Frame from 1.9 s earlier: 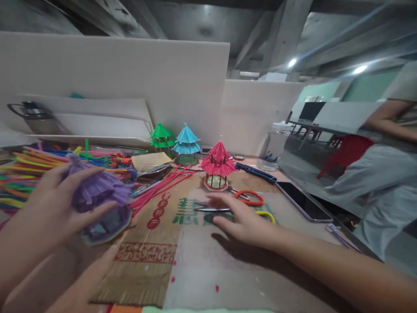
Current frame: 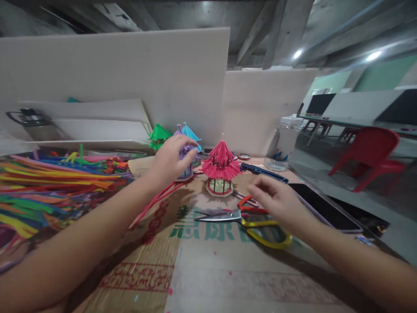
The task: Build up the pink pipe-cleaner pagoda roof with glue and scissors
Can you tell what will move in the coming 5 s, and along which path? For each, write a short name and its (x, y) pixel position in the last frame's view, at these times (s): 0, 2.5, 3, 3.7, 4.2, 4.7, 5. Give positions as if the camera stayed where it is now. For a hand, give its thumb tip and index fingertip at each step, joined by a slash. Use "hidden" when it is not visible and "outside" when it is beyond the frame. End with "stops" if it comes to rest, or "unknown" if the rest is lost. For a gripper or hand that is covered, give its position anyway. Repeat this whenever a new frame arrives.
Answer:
pink pipe-cleaner pagoda: (221, 168) (221, 168) (222, 170) (211, 184) (214, 186) stops
red and yellow handled scissors: (242, 218) (241, 218) (254, 218) (282, 199) (277, 203) stops
left hand: (197, 151)/(197, 147) (195, 148)/(196, 143) (231, 140)/(229, 144) (221, 148)/(223, 152) (231, 155)/(233, 158) (237, 159)/(240, 163) (238, 159)/(241, 162)
right hand: (246, 187)/(249, 196) (268, 223)/(244, 206) (269, 228)/(243, 214) (280, 214)/(268, 204) (274, 220)/(264, 206) (273, 222)/(258, 208) (272, 223)/(258, 210)

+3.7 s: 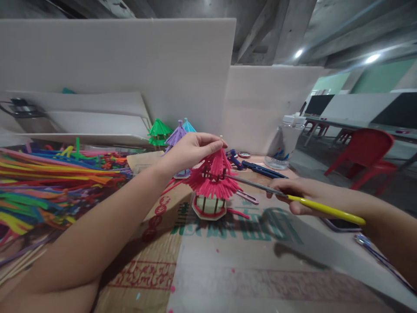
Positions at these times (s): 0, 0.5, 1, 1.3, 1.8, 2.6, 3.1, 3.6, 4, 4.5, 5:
pink pipe-cleaner pagoda: (213, 181) (217, 183) (220, 186) (220, 186) (220, 186) (222, 186) (223, 185) (224, 185) (223, 180) (219, 175) (220, 182)
red and yellow handled scissors: (287, 197) (281, 201) (280, 202) (279, 203) (277, 203) (276, 202) (275, 203) (276, 203) (277, 211) (258, 231) (281, 203)
left hand: (226, 144)/(227, 148) (237, 150)/(237, 154) (243, 155)/(246, 159) (244, 155)/(246, 159) (244, 155)/(245, 159) (246, 151)/(243, 154) (249, 154)/(244, 155) (246, 154)/(244, 155) (239, 149)/(237, 150) (229, 144)/(228, 146) (238, 151)/(239, 156)
right hand: (286, 211)/(271, 202) (279, 217)/(267, 204) (279, 220)/(261, 205) (278, 220)/(262, 207) (276, 222)/(256, 205) (283, 223)/(260, 207) (287, 225)/(264, 211) (273, 222)/(262, 210) (274, 230)/(264, 220) (262, 255)/(257, 235) (282, 224)/(266, 204)

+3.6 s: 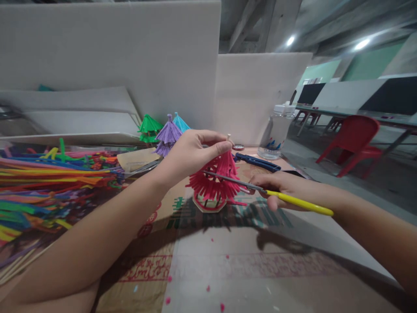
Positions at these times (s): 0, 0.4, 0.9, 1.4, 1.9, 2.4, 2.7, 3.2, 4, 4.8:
purple pipe-cleaner pagoda: (168, 136) (168, 136) (168, 136) (168, 136) (168, 136) (168, 136) (168, 136) (168, 136) (168, 136) (166, 146)
pink pipe-cleaner pagoda: (214, 177) (214, 172) (210, 168) (211, 174) (213, 176) (213, 176) (212, 177) (212, 176) (205, 164) (203, 164)
red and yellow handled scissors: (266, 191) (267, 198) (250, 219) (271, 190) (271, 189) (270, 189) (269, 189) (267, 188) (236, 217) (231, 220)
left hand: (234, 144)/(233, 146) (227, 140)/(226, 142) (218, 135)/(218, 138) (227, 142)/(229, 147) (233, 146)/(236, 151) (232, 145)/(236, 150) (232, 145)/(236, 150) (230, 144)/(235, 150) (210, 132)/(211, 135) (167, 108)/(161, 125)
right hand: (262, 209)/(253, 198) (264, 216)/(254, 208) (253, 240)/(249, 223) (271, 210)/(257, 193) (269, 208)/(254, 192) (269, 208)/(253, 192) (267, 208)/(254, 192) (263, 201)/(251, 193) (241, 237)/(225, 211) (231, 226)/(221, 213)

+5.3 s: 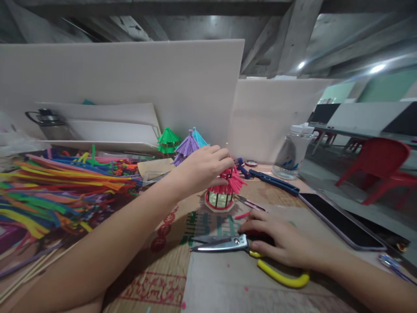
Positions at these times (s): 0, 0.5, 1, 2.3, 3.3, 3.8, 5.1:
purple pipe-cleaner pagoda: (187, 149) (187, 149) (193, 160) (190, 151) stops
pink pipe-cleaner pagoda: (223, 183) (223, 183) (223, 183) (223, 180) (229, 196) (231, 197) (232, 199)
red and yellow handled scissors: (248, 244) (248, 244) (248, 244) (247, 243) (295, 214) (294, 216) (291, 216)
left hand: (228, 181)/(229, 169) (192, 137)/(189, 130) (190, 154)/(192, 147) (225, 152)/(226, 150) (246, 163)/(243, 165) (251, 166)/(249, 168) (252, 166)/(251, 168)
right hand: (249, 246)/(239, 236) (250, 246)/(239, 236) (250, 246)/(238, 235) (267, 247)/(243, 237) (297, 235)/(286, 220) (296, 236)/(278, 222) (283, 234)/(276, 219)

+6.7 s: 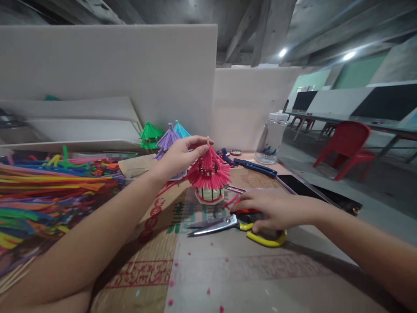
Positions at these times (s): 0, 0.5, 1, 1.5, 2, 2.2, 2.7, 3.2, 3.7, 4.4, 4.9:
pink pipe-cleaner pagoda: (209, 173) (201, 177) stops
short pink pipe-cleaner piece: (231, 201) (231, 201) (224, 201) (218, 149) (206, 144) (213, 139) (212, 151) (200, 141) (199, 153) (207, 155) (208, 153)
left hand: (210, 146)/(211, 144) (206, 142)/(205, 139) (195, 135)/(196, 130) (217, 149)/(219, 148) (206, 135)/(206, 142) (210, 141)/(210, 144) (211, 151)/(210, 154) (189, 138)/(188, 141) (199, 150)/(196, 153) (202, 145)/(207, 147) (197, 137)/(200, 137)
right hand: (251, 227)/(231, 212) (248, 188)/(245, 191) (233, 198)/(232, 202) (225, 154)/(224, 158) (210, 149)/(206, 145) (219, 143)/(215, 139) (219, 156)/(213, 159) (223, 154)/(218, 157) (214, 162)/(212, 166) (212, 156)/(216, 167) (214, 155)/(219, 166)

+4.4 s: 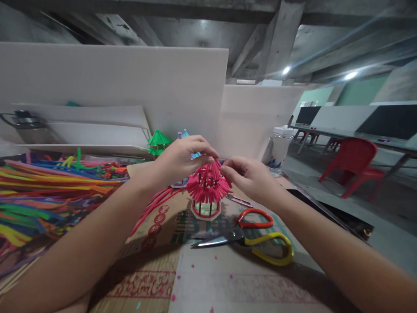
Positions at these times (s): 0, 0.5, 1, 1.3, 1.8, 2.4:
left hand: (212, 157)/(216, 159) (207, 149)/(209, 148) (215, 155)/(214, 159) stops
right hand: (221, 167)/(224, 178) (223, 167)/(227, 177) (218, 167)/(221, 177) (215, 168)/(218, 177) (215, 182)/(224, 196) (214, 184)/(223, 196)

